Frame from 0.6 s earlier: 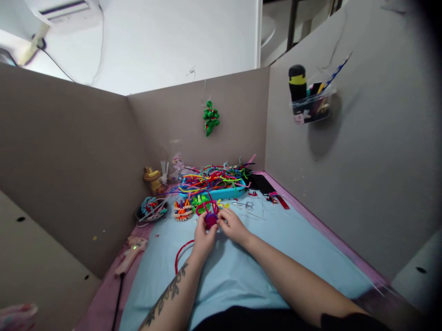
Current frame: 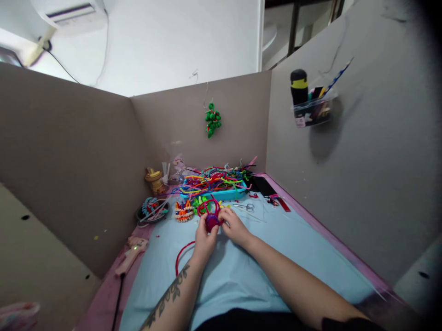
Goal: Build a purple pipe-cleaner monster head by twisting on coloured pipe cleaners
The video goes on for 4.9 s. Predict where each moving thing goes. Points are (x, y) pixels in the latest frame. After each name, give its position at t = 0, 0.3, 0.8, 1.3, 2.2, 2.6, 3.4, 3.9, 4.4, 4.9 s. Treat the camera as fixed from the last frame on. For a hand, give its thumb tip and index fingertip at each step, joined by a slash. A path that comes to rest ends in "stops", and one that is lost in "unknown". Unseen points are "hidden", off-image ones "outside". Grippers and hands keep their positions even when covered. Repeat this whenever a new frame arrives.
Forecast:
left hand: (216, 226)/(209, 214) (217, 224)/(210, 212) (216, 224)/(211, 213) (218, 226)/(212, 212) (214, 221)/(211, 212) (214, 221)/(212, 215) (215, 222)/(213, 215) (217, 226)/(218, 218) (213, 222)/(206, 212) (214, 219)/(203, 209)
right hand: (224, 223)/(218, 224) (221, 223)/(216, 223) (221, 221)/(216, 223) (218, 220)/(220, 223) (218, 219)/(219, 223) (218, 220)/(219, 223) (219, 218)/(221, 220) (220, 219)/(218, 215) (224, 211)/(225, 215) (221, 213)/(220, 216)

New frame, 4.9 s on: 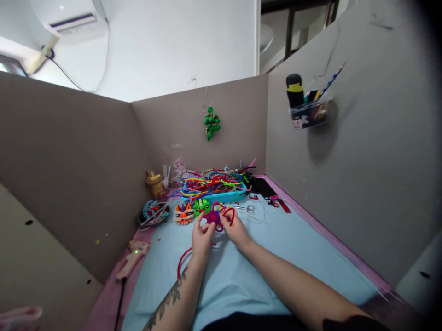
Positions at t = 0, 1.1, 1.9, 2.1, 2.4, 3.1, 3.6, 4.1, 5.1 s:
left hand: (215, 222)/(204, 212) (215, 223)/(206, 211) (213, 222)/(200, 210) (213, 222)/(199, 211) (214, 223)/(203, 211) (215, 222)/(209, 214) stops
right hand: (222, 215)/(221, 219) (221, 219)/(219, 219) (221, 222)/(222, 225) (223, 224)/(221, 224) (222, 224)/(221, 225) (223, 224)/(219, 223) (222, 225)/(222, 225) (221, 221)/(225, 224) (221, 219)/(223, 224)

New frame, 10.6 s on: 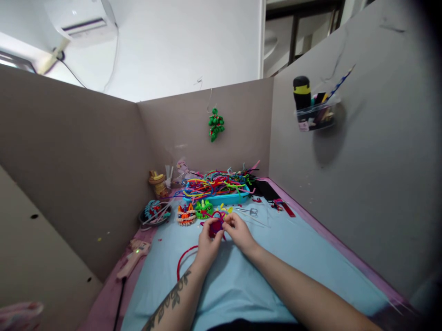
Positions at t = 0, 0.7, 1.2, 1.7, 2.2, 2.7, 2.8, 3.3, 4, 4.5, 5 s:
purple and red pipe-cleaner monster head: (216, 226) (215, 226) (215, 227) (215, 226) (216, 228) (217, 227) (217, 227) (217, 227) (218, 229) (225, 214) (215, 224)
left hand: (222, 231)/(218, 221) (220, 228)/(215, 219) (218, 227)/(215, 219) (219, 228)/(217, 221) (221, 231)/(219, 222) (220, 229)/(217, 221) (220, 230)/(218, 221) (221, 231)/(216, 217) (222, 232)/(216, 217) (208, 225)/(202, 217) (220, 229)/(208, 213)
right hand: (224, 225)/(227, 222) (226, 229)/(222, 228) (225, 229)/(220, 229) (220, 227)/(224, 227) (223, 225)/(227, 230) (224, 221)/(228, 229) (224, 222)/(227, 228) (222, 222)/(226, 229) (223, 221)/(224, 224) (235, 210)/(235, 216) (222, 222)/(224, 228)

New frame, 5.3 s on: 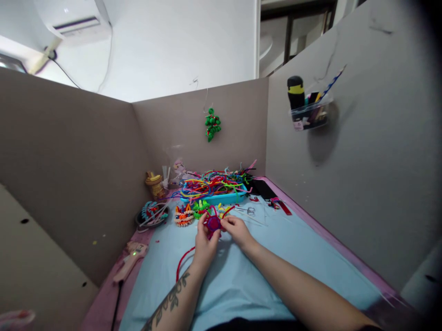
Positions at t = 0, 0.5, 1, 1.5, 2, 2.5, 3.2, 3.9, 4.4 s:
right hand: (221, 220)/(224, 228) (222, 220)/(222, 221) (220, 222)/(220, 225) (221, 224)/(222, 230) (223, 227)/(218, 226) (222, 226)/(218, 224) (219, 229)/(223, 227) (220, 224)/(226, 228) (220, 223)/(223, 224)

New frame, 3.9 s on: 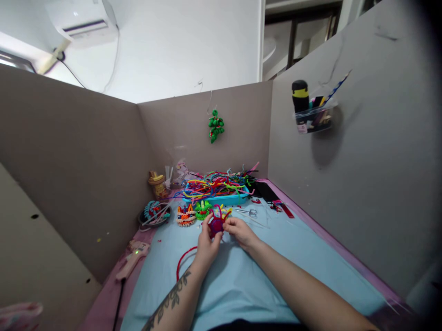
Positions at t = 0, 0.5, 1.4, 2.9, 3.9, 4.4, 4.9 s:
left hand: (221, 232)/(213, 215) (218, 227)/(208, 213) (219, 230)/(210, 215) (218, 227)/(206, 214) (216, 226)/(217, 222) stops
right hand: (222, 225)/(228, 229) (222, 224)/(225, 225) (226, 221)/(230, 228) (223, 221)/(221, 223) (224, 219)/(226, 223) (221, 224)/(221, 224) (222, 224)/(227, 230)

